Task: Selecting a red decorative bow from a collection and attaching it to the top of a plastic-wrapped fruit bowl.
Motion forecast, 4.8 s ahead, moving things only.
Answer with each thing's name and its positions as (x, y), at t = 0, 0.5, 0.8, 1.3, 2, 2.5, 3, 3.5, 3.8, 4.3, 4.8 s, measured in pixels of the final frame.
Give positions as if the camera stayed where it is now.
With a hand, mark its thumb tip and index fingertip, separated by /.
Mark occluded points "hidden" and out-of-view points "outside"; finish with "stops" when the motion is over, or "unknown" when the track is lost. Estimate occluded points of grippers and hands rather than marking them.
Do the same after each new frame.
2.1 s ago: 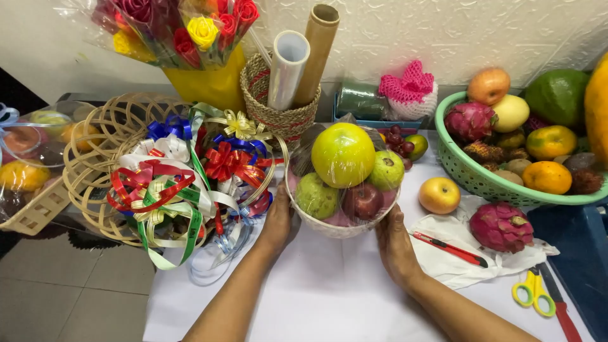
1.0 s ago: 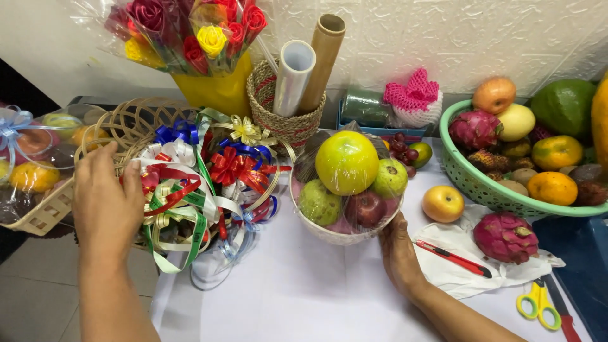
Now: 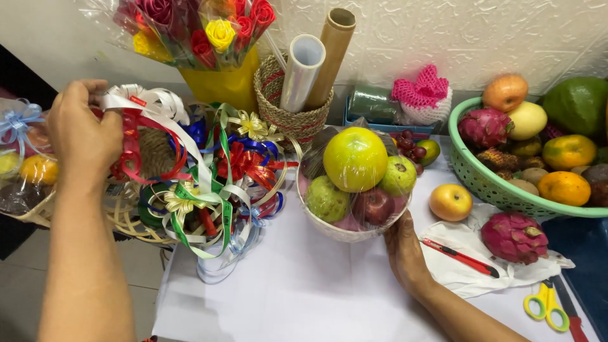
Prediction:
red gold-striped ribbon bow: hidden hidden hidden hidden hidden hidden hidden hidden (226, 130) (189, 106) (202, 106)
red ribbon bow with long tails: (135, 143) (144, 156) (152, 165) stops
white ribbon bow: (147, 102) (156, 126) (153, 126) (159, 131) (177, 120) stops
left hand: (107, 112)/(103, 88) (115, 107)/(118, 101) (109, 114)/(113, 95) (174, 141)/(156, 115) (216, 143)/(212, 133) (195, 120)/(201, 114) (202, 117)/(205, 116) (227, 151)/(232, 124) (217, 143)/(221, 138) (173, 117)/(181, 101) (183, 124)/(191, 96)

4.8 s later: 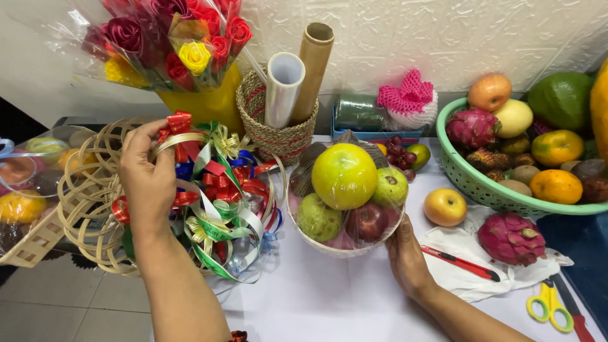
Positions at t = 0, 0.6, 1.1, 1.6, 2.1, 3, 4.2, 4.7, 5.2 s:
red gold-striped ribbon bow: (181, 131) (186, 129) (185, 126) (183, 127) (224, 128) (356, 204) (352, 169) (347, 163) (348, 164)
left hand: (161, 152)/(168, 122) (189, 154)/(179, 125) (177, 144)/(148, 107) (181, 143)/(148, 122) (209, 141)/(197, 125) (347, 227)/(327, 207) (331, 174)/(328, 159) (328, 171)/(324, 160) (330, 170)/(321, 160)
right hand: (406, 221)/(387, 201) (405, 222)/(387, 202) (405, 220)/(392, 195) (405, 221)/(391, 195) (407, 224)/(390, 201) (456, 251)/(453, 199) (387, 172)/(385, 155) (376, 171)/(365, 150) (388, 168)/(385, 144)

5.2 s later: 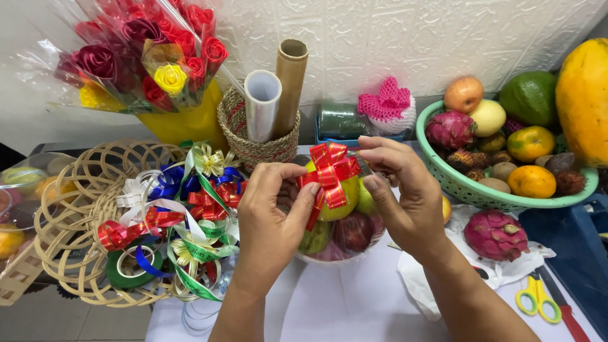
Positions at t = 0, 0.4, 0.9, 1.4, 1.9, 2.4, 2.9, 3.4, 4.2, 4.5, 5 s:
red gold-striped ribbon bow: (330, 174) (325, 174) (324, 173) (324, 173) (327, 175) (320, 187) (330, 197) (327, 193) (319, 190) (341, 202) (354, 225)
left hand: (313, 181)/(303, 172) (310, 179)/(306, 163) (309, 180)/(309, 157) (308, 183)/(310, 158) (310, 188)/(311, 168) (293, 193)/(298, 183) (308, 210)/(314, 176) (320, 200)/(313, 173) (314, 195)/(307, 164) (331, 209)/(332, 177) (347, 231)/(354, 187)
right hand: (368, 176)/(365, 153) (351, 182)/(336, 163) (354, 180)/(347, 153) (353, 177)/(341, 155) (357, 182)/(346, 157) (353, 212)/(360, 172) (356, 206)/(360, 183) (360, 207)/(360, 184) (512, 250)/(523, 211) (490, 220)/(481, 191) (367, 220)/(366, 197)

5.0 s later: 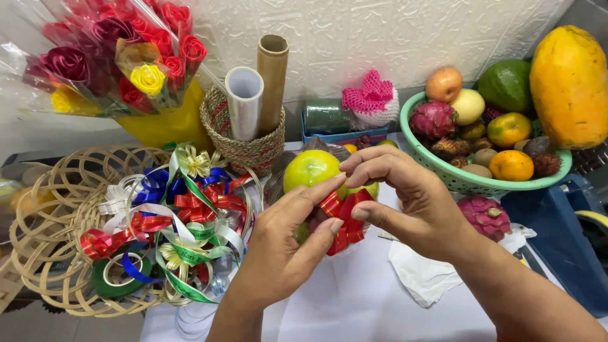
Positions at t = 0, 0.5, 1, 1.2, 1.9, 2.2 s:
red gold-striped ribbon bow: (344, 216) (342, 207) (340, 202) (338, 202) (323, 194) (300, 186)
left hand: (337, 222)/(342, 178) (336, 219)/(333, 170) (335, 215)/(325, 166) (331, 215)/(327, 170) (316, 206)/(312, 164) (294, 198)/(286, 158)
right hand: (356, 210)/(354, 187) (356, 189)/(353, 184) (356, 191)/(359, 189) (356, 195)/(358, 191) (459, 205)/(459, 177) (567, 197)/(573, 176)

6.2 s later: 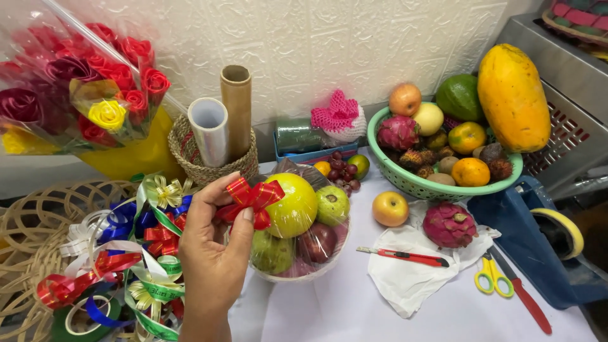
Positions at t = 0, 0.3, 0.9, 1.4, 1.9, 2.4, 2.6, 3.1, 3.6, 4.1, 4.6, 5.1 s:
red gold-striped ribbon bow: (250, 200) (269, 205) (292, 216) (299, 218) (303, 219) (309, 220) (306, 218) (309, 217) (310, 219) (314, 220) (315, 217) (324, 216)
left hand: (248, 212)/(235, 177) (265, 218)/(253, 181) (286, 228)/(280, 192) (293, 228)/(288, 194) (296, 230)/(293, 195) (303, 232)/(298, 196) (298, 231)/(296, 194) (305, 233)/(301, 198) (308, 234)/(305, 200) (317, 237)/(312, 202) (309, 230)/(313, 204) (326, 236)/(317, 219)

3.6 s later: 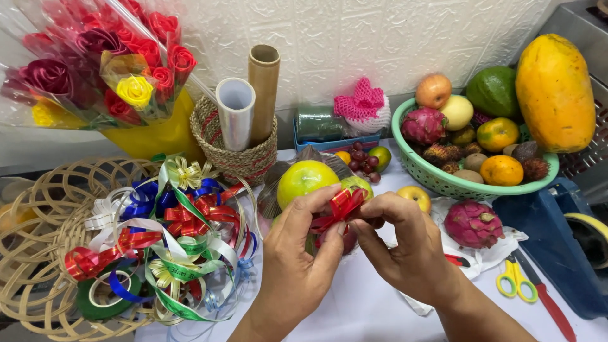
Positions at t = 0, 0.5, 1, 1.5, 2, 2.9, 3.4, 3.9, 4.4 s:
red gold-striped ribbon bow: (340, 210) (344, 211) (346, 208) (355, 208) (341, 215) (336, 212) (346, 210) (350, 205) (343, 203)
left hand: (338, 226)/(338, 191) (348, 229)/(345, 193) (340, 222)/(346, 195) (359, 229)/(351, 210) (330, 222)/(330, 194) (324, 216)/(320, 185) (332, 219)/(335, 180) (351, 236)/(330, 182) (334, 221)/(316, 184)
right hand: (357, 227)/(368, 211) (355, 227)/(369, 205) (358, 227)/(371, 189) (370, 216)/(365, 179) (353, 240)/(364, 175) (377, 218)/(364, 174) (355, 221)/(360, 177) (359, 217)/(362, 179) (368, 226)/(396, 201)

